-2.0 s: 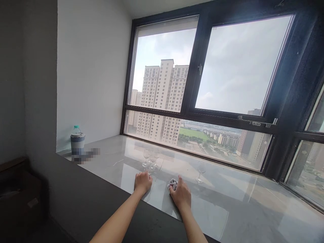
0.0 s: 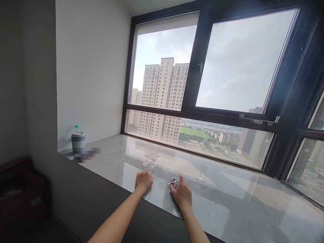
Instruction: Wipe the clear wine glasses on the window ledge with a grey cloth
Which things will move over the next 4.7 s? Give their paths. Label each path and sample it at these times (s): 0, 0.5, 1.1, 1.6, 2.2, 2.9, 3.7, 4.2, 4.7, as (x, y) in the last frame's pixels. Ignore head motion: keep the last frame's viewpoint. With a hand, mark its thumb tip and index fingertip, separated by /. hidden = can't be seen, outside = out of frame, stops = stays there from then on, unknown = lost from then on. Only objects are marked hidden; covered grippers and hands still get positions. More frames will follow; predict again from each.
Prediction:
grey cloth: (174, 183) (174, 183) (174, 182) (174, 183) (174, 183) (174, 177) (150, 160) stops
right hand: (174, 184)/(179, 175) (176, 184)/(180, 175) (176, 184)/(181, 174) (176, 183)/(182, 170) (175, 183)/(182, 173) (177, 176)/(181, 169) (156, 160)/(152, 148) (153, 159)/(151, 153) (144, 158)/(151, 147)

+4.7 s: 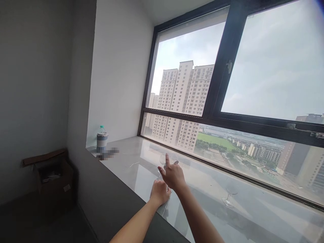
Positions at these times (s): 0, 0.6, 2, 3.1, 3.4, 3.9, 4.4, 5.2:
grey cloth: (169, 167) (169, 166) (172, 171) (224, 236) (236, 239) outside outside outside
right hand: (160, 166)/(168, 154) (159, 169)/(166, 159) (172, 168)/(174, 157) (233, 211)/(233, 198) (224, 224)/(233, 212) outside outside outside

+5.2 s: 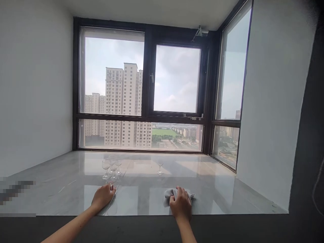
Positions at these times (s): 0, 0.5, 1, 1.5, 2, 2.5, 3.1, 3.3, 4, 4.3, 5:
clear wine glass: (118, 177) (119, 177) (119, 177) (118, 179) (127, 175) (162, 173) stops
left hand: (114, 188)/(111, 192) (115, 187)/(111, 193) (115, 188)/(112, 193) (116, 188)/(114, 192) (130, 187)/(128, 187) (165, 181)/(162, 182) (162, 180)/(161, 180) (162, 178)/(160, 179) (164, 181)/(163, 181) stops

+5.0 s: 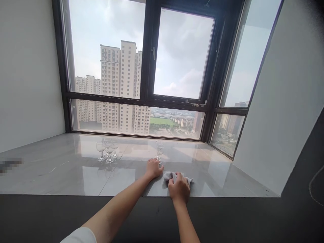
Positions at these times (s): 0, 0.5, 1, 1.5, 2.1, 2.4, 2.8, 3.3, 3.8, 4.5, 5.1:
clear wine glass: (109, 153) (109, 153) (109, 153) (110, 154) (136, 162) stops
left hand: (163, 166)/(160, 164) (143, 156)/(142, 161) (110, 160)/(106, 161) (113, 157)/(111, 158) (137, 169)/(137, 169) stops

